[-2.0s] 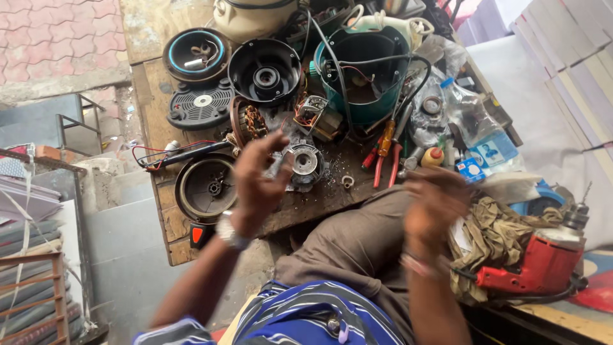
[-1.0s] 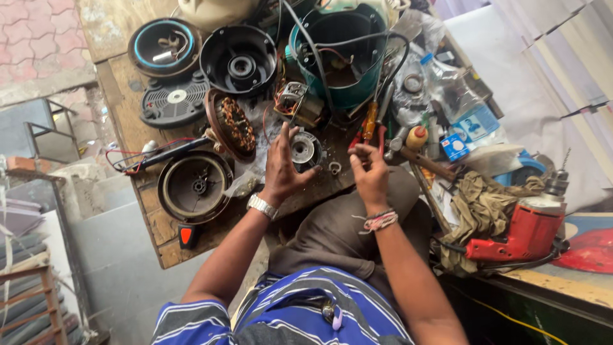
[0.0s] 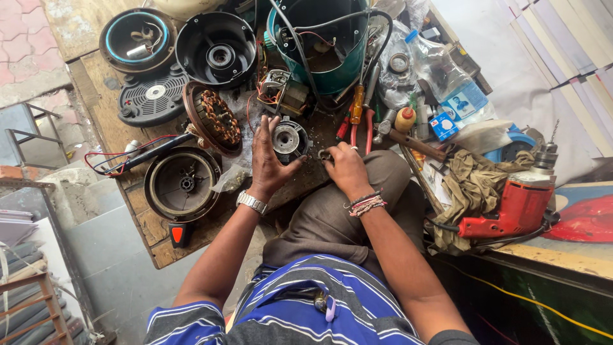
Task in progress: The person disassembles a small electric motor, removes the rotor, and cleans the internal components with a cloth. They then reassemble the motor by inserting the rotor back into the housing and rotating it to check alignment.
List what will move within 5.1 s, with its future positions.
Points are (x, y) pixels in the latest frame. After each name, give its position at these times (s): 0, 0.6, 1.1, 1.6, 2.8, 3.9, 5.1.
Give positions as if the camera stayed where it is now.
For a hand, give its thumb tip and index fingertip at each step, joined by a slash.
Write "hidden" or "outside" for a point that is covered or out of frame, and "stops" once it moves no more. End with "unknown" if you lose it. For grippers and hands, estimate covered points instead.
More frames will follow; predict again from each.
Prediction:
round metal motor end bracket: (286, 140) (287, 139) (287, 142) (288, 141) (300, 139) stops
small brass bushing: hidden hidden hidden hidden (338, 142) (297, 141) (302, 140)
left hand: (303, 157)/(261, 117) (304, 158)/(265, 117) (304, 159)/(268, 120) (303, 160)/(263, 120) (312, 159)/(275, 113) (313, 162)/(293, 136) (315, 164)/(300, 138)
right hand: (322, 159)/(325, 150) (325, 157)/(329, 153) (314, 176)/(312, 169) (302, 181)/(301, 177) (337, 149)/(341, 137) (332, 147)/(334, 139) (333, 149)/(335, 143)

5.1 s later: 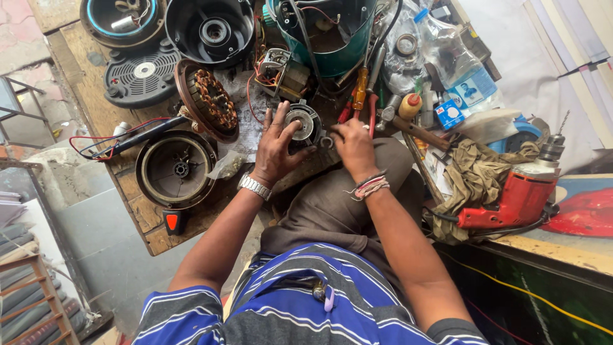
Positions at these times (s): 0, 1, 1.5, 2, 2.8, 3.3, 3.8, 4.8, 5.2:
small C-shaped felt ring: (327, 143) (314, 122) (300, 123) stops
left hand: (314, 149)/(299, 122) (314, 149)/(290, 118) (311, 148)/(290, 121) (305, 151)/(296, 122) (301, 147)/(295, 124) stops
right hand: (332, 134)/(334, 127) (319, 122)/(324, 120) (308, 119)/(306, 113) (306, 127)/(305, 121) (317, 127)/(307, 124) (303, 127)/(302, 119) (305, 129)/(301, 123) (319, 134)/(302, 129) (304, 126)/(299, 120)

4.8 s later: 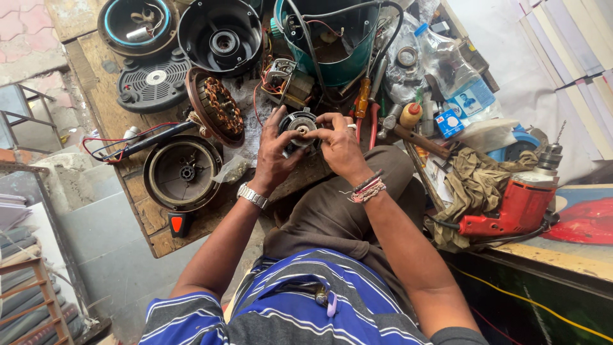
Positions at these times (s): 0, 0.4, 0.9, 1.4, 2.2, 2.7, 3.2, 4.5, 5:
left hand: (306, 149)/(302, 134) (306, 151)/(302, 133) (302, 152)/(296, 126) (302, 151)/(296, 129) (304, 151)/(292, 126) (303, 147)/(295, 129) (300, 142)/(290, 127) (254, 180)/(256, 177) (255, 175)/(254, 176)
right hand: (323, 140)/(307, 135) (309, 132)/(304, 126) (308, 136)/(302, 128) (314, 137)/(307, 130) (324, 131)/(318, 126) (318, 137)/(306, 126) (328, 133)/(322, 123) (326, 146)/(330, 133) (328, 144)/(331, 131)

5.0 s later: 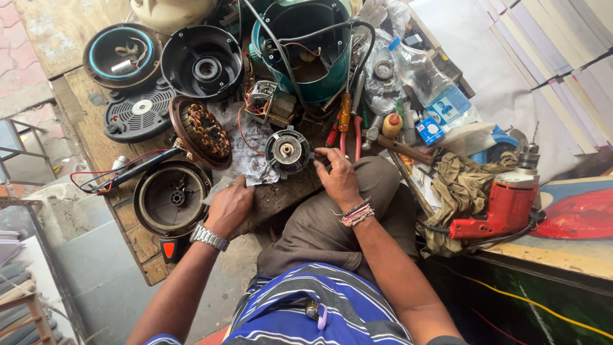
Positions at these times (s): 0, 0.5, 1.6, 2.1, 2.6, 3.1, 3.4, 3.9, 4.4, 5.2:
thin metal retaining washer: hidden hidden (297, 171) (309, 151) (313, 149) (310, 153) (311, 151) (311, 154) (295, 156) (293, 155)
left hand: (246, 195)/(246, 196) (248, 189)/(245, 195) (295, 173)/(296, 180) (284, 161)/(267, 143) (297, 167)/(277, 140) (293, 167)/(280, 139) (291, 169)/(280, 139) stops
right hand: (314, 159)/(316, 147) (315, 159)/(316, 147) (299, 184)/(295, 160) (306, 162)/(314, 139) (309, 160)/(316, 139) (302, 162)/(313, 145) (307, 162)/(316, 143) (308, 164)/(312, 143) (301, 167)/(293, 148) (299, 166)/(298, 148)

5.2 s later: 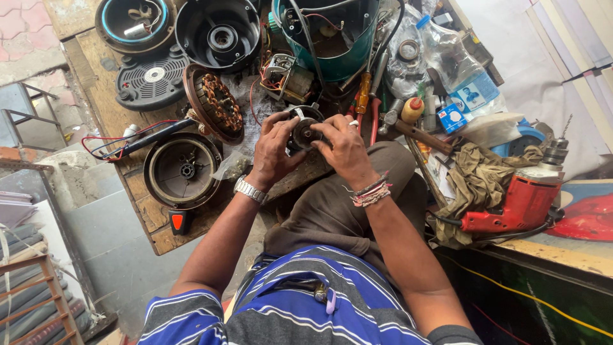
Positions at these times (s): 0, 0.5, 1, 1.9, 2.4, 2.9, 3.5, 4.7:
left hand: (303, 151)/(299, 117) (302, 151)/(297, 117) (305, 151)/(295, 121) (302, 153)/(299, 124) (302, 153)/(299, 124) (302, 152)/(300, 123) (276, 162)/(268, 145) (265, 154)/(265, 151)
right hand: (313, 145)/(313, 126) (308, 140)/(308, 127) (321, 136)/(320, 126) (322, 144)/(309, 132) (321, 144)/(305, 129) (324, 143)/(303, 128) (332, 146)/(331, 134) (336, 134)/(337, 125)

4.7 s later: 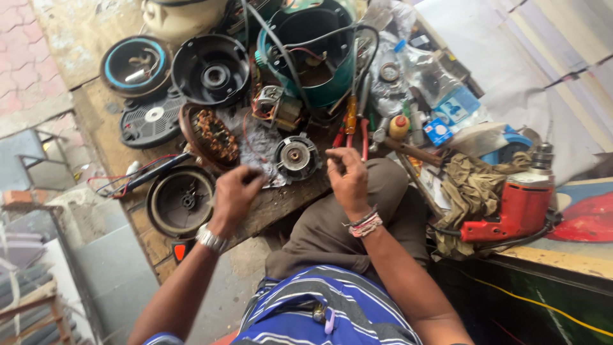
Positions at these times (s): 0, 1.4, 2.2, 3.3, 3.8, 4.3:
left hand: (263, 181)/(262, 178) (289, 164)/(292, 157) (274, 162)/(267, 173) (281, 169)/(281, 155) (289, 175)/(289, 160) (291, 174)/(291, 158)
right hand: (328, 158)/(328, 149) (302, 164)/(304, 145) (307, 166)/(305, 145) (307, 168)/(294, 147) (310, 166)/(304, 159) (314, 165)/(303, 158)

